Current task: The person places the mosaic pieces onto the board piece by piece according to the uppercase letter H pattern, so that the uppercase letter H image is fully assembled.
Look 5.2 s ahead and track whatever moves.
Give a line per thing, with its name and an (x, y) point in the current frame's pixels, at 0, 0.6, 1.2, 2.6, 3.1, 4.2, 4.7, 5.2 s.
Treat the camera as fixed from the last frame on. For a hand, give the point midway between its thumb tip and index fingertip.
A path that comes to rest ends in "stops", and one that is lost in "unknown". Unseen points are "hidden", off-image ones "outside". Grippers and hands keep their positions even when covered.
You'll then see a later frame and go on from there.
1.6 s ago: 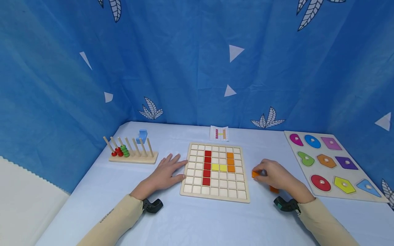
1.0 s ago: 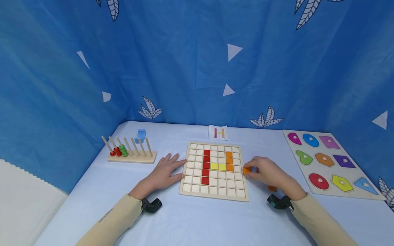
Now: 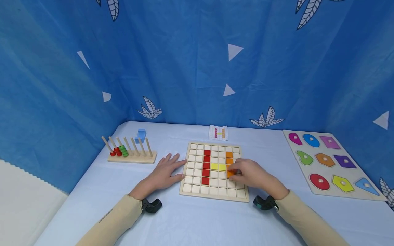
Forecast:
right hand: (228, 177) (230, 178) (232, 178) (252, 177) (263, 187) (272, 191) stops

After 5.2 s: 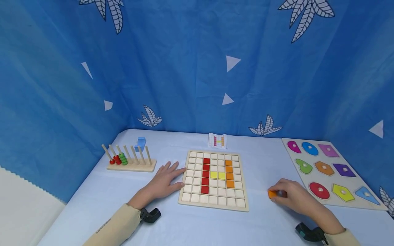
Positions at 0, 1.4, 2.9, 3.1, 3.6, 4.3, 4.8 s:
orange square mosaic tile: (272, 194) (232, 186) (230, 190) stops
right hand: (271, 199) (231, 189) (228, 194) stops

